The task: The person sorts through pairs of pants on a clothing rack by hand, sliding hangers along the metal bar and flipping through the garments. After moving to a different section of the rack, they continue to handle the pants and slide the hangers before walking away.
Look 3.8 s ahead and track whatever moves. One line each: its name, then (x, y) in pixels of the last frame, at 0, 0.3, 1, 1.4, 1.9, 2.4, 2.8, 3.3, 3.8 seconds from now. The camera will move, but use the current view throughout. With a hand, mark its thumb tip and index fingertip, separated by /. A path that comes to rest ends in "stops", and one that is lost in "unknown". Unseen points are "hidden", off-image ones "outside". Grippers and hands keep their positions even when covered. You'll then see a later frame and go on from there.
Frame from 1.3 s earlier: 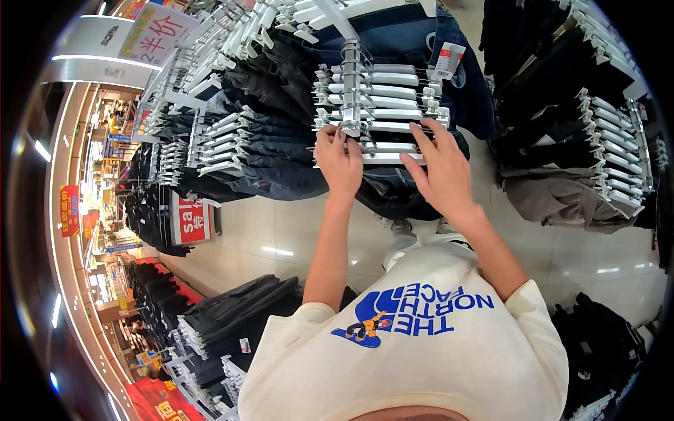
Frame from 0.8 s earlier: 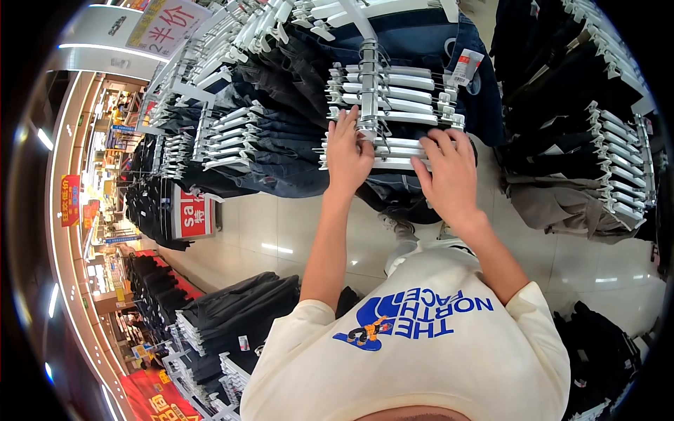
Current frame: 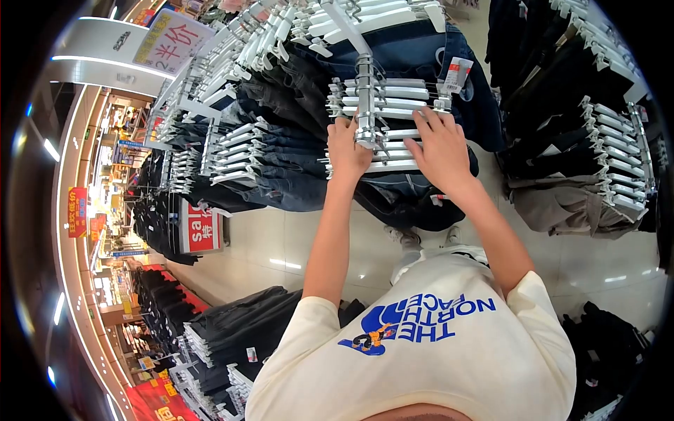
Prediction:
dark jeans on white clip hanger: (396, 113) (397, 128) (399, 125) (398, 121) (398, 121) hidden hidden hidden hidden
left hand: (364, 138)/(362, 110) (364, 135)/(361, 120) (360, 124)/(356, 98) (361, 113)/(358, 93) (358, 105)/(356, 93) (366, 108)/(348, 88) (367, 107)/(354, 90) (367, 106)/(345, 79) (368, 104)/(355, 86)
right hand: (411, 138)/(417, 115) (409, 148)/(416, 131) (409, 140)/(417, 112) (399, 123)/(410, 94) (399, 121)/(409, 84) (399, 113)/(408, 84) stops

